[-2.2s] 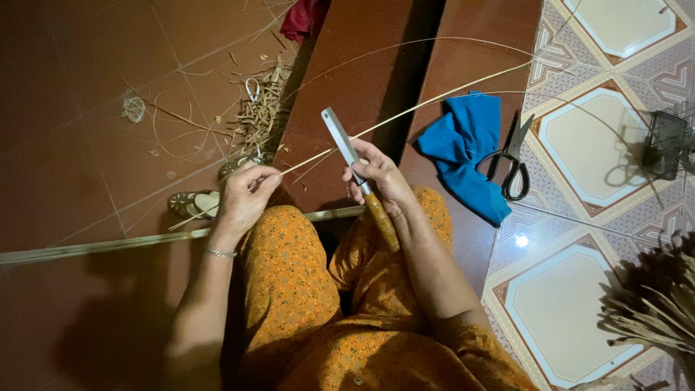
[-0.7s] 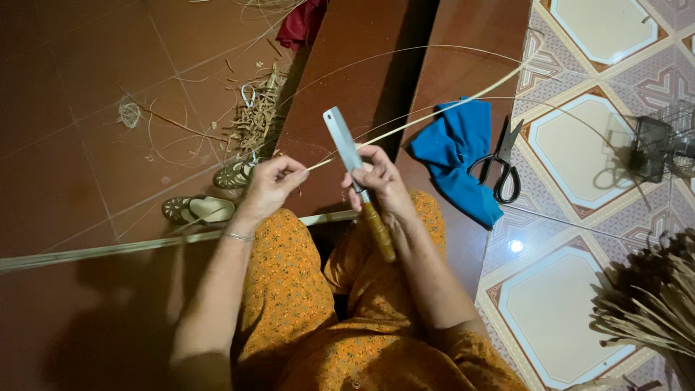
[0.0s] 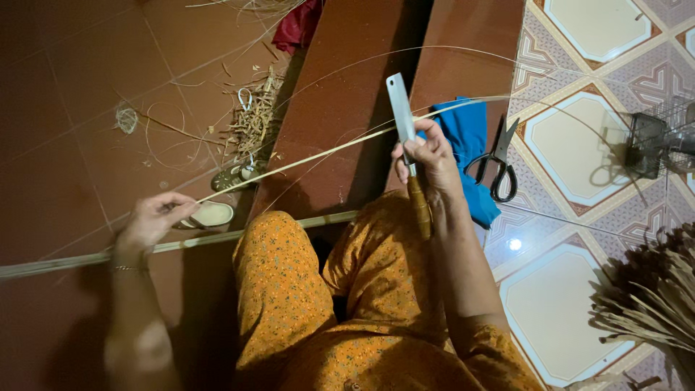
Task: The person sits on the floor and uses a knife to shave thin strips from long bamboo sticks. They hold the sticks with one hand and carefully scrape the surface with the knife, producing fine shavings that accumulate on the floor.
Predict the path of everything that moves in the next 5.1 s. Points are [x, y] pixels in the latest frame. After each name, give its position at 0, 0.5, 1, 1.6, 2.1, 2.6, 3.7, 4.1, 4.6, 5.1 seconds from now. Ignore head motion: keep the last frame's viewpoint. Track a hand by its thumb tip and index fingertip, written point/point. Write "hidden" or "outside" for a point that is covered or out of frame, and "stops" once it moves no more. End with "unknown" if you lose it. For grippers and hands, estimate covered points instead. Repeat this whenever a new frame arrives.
knife with wooden handle: [409, 155] [353, 188] [402, 164] [375, 179] [420, 161] [448, 154] [503, 146] [510, 139] [525, 143] [534, 153]
long thin bamboo strip: [309, 159] [416, 119] [324, 163] [298, 185] [285, 186] [308, 178] [326, 184] [334, 179] [351, 166] [364, 170]
left hand: [195, 207]/[198, 202] [320, 178]/[321, 173] [269, 188]/[270, 187] [299, 191]/[300, 188] [303, 188]/[303, 179] [315, 165]/[315, 167] [293, 194]/[285, 205] [285, 177]/[296, 196] [292, 171]/[297, 203] [281, 178]/[285, 171]
right hand: [406, 143]/[410, 127] [350, 176]/[351, 160] [401, 149]/[403, 134] [374, 166]/[376, 150] [422, 145]/[422, 131] [453, 140]/[454, 122] [511, 126]/[514, 106] [526, 118]/[525, 105] [549, 108]/[547, 95] [555, 109]/[554, 97]

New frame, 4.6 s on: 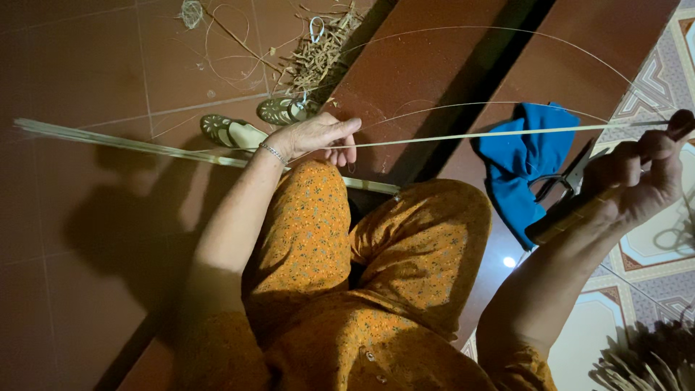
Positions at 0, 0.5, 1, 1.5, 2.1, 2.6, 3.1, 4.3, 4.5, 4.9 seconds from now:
knife with wooden handle: [619, 179] [622, 193] [619, 192] [618, 205] [620, 198] [641, 194] [626, 185] [486, 171] [471, 178] [458, 182]
long thin bamboo strip: [418, 140] [424, 147] [422, 147] [427, 149] [423, 131] [429, 115] [396, 106] [352, 122] [342, 119] [331, 124]
left hand: [356, 125]/[348, 159] [339, 127]/[346, 122] [359, 139]/[345, 163] [343, 121]/[339, 126] [353, 172]/[340, 143] [326, 132]/[330, 143] [250, 102]/[253, 107] [400, 124]/[398, 125] [399, 125]/[396, 127] [394, 129]/[393, 131]
right hand: [668, 151]/[676, 135] [674, 154]/[679, 140] [670, 150]/[678, 137] [669, 164]/[688, 139] [693, 147]/[683, 164] outside/[692, 181] [685, 154]/[675, 158] [506, 153]/[502, 133] [497, 154]/[484, 139] [468, 169]/[459, 130]

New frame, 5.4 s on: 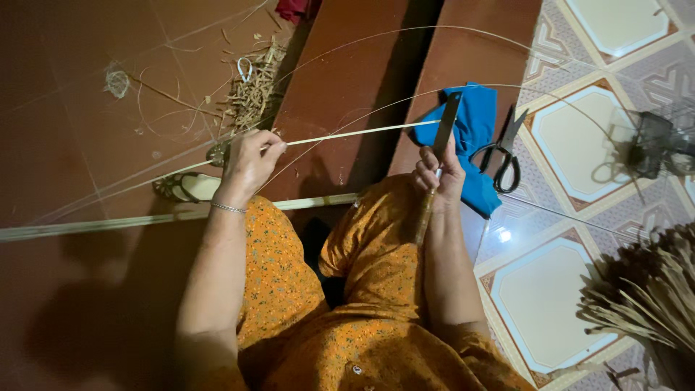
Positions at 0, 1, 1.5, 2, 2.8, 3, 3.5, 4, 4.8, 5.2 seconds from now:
knife with wooden handle: [439, 168] [575, 198] [624, 206] [591, 171] [535, 193] [507, 198] [485, 175] [482, 156] [486, 150] [502, 146]
long thin bamboo strip: [258, 150] [306, 138] [367, 84] [371, 86] [404, 26] [454, 40] stops
long thin bamboo strip: [451, 87] [451, 87] [451, 87] [451, 87] [451, 87] [438, 74] [416, 89] [371, 120] [387, 138] [379, 125]
left hand: [283, 144]/[279, 144] [283, 133]/[275, 135] [325, 80]/[322, 81] [350, 84]/[347, 88] [411, 36]/[411, 27] [450, 71]/[450, 59] [454, 78]/[453, 82] [393, 120]/[388, 124] [423, 136]/[419, 140] [404, 127]/[399, 131]
right hand: [452, 147]/[448, 122] [623, 179]/[593, 143] [685, 176]/[656, 139] [634, 142]/[610, 122] [562, 166]/[547, 153] [525, 173]/[517, 154] [492, 158]/[482, 146] [486, 136]/[477, 127] [492, 131]/[483, 130] [506, 131]/[499, 133]

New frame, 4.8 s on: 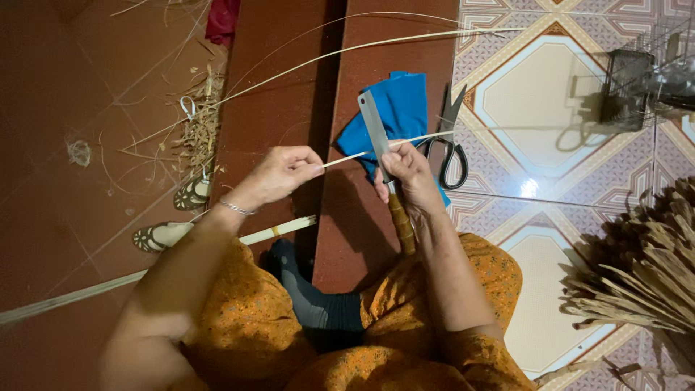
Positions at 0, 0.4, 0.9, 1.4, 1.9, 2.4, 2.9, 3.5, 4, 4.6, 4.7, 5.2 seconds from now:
knife with wooden handle: [388, 174] [407, 164] [372, 180] [407, 164] [440, 156] [443, 164] [376, 179] [401, 166] [414, 162] [399, 165] [384, 170] [404, 165]
long thin bamboo strip: [288, 177] [271, 168] [353, 158] [311, 160] [276, 154] [277, 154] [311, 176] [303, 168] [287, 164] [281, 171] [279, 179] [271, 181]
left hand: [319, 171]/[319, 174] [291, 168]/[291, 172] [343, 164]/[343, 167] [320, 159]/[320, 161] [294, 154]/[294, 155] [308, 148]/[311, 149] [344, 167]/[343, 167] [320, 167]/[325, 168] [304, 165]/[309, 165] [327, 168]/[332, 167] [340, 163]/[343, 164] [337, 163]/[339, 166]
right hand: [386, 152]/[381, 150] [405, 147]/[403, 148] [373, 162]/[369, 159] [408, 147]/[404, 145] [445, 138]/[439, 141] [452, 139]/[440, 122] [375, 162]/[373, 153] [402, 154]/[402, 144] [416, 148]/[419, 140] [399, 150]/[404, 144] [385, 157]/[388, 150] [404, 153]/[407, 137]

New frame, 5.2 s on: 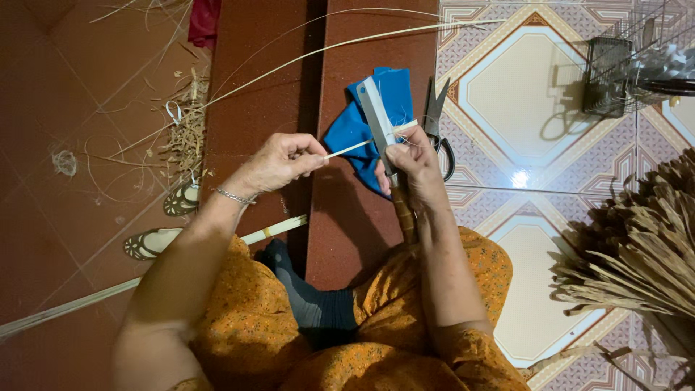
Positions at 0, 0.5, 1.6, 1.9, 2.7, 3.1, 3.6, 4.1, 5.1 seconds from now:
knife with wooden handle: [389, 161] [438, 167] [499, 150] [504, 150] [446, 164] [400, 173] [387, 167] [402, 171] [323, 196]
long thin bamboo strip: [261, 182] [239, 174] [277, 176] [311, 170] [267, 118] [206, 113] [220, 103] outside [384, 78]
blue cloth: [369, 124] [369, 124] [386, 135] [425, 135] [525, 180] stops
black-handled scissors: [432, 130] [432, 130] [432, 130] [456, 147] [577, 186] stops
left hand: [323, 162]/[325, 165] [301, 148]/[302, 150] [362, 154]/[355, 119] [419, 140]/[426, 124] [398, 114]/[396, 116] [347, 123]/[340, 129] [335, 125]/[328, 120] [286, 124]/[309, 119] [301, 183]/[297, 193]
right hand: [389, 149]/[391, 133] [449, 126]/[447, 101] [519, 131]/[518, 119] [526, 133]/[526, 120] [453, 141]/[441, 120] [396, 154]/[383, 137] [385, 145]/[380, 135] [406, 156]/[387, 116] [318, 187]/[314, 177]

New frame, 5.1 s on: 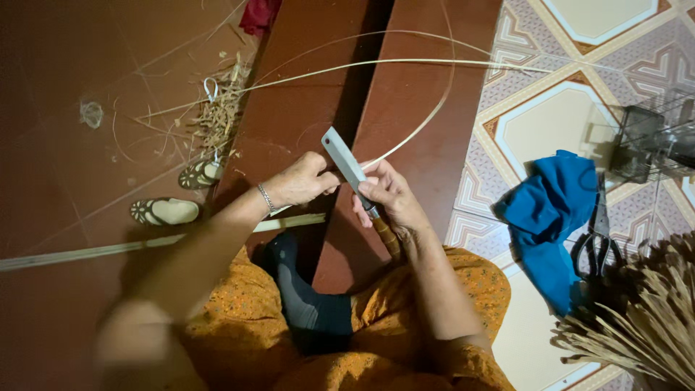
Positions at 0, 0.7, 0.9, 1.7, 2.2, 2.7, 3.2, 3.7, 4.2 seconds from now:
knife with wooden handle: [364, 193] [377, 182] [386, 176] [389, 172] [357, 190] [392, 175] [405, 170] [401, 168] [363, 187]
long thin bamboo strip: [445, 96] [450, 116] [440, 129] [442, 136] [447, 126] [434, 143] [379, 152] [364, 153] [390, 154]
left hand: [339, 178]/[331, 187] [263, 197]/[268, 200] [246, 198]/[249, 201] [239, 193]/[250, 181] [336, 173]/[327, 178] [290, 175]/[289, 181] [251, 172]/[250, 176] [249, 167]/[256, 169] [336, 173]/[332, 174]
right hand: [362, 183]/[358, 173] [381, 169]/[381, 159] [385, 164]/[386, 155] [388, 156]/[392, 150] [356, 177]/[359, 169] [395, 160]/[398, 153] [406, 153]/[410, 150] [402, 153]/[409, 150] [362, 172]/[368, 164]

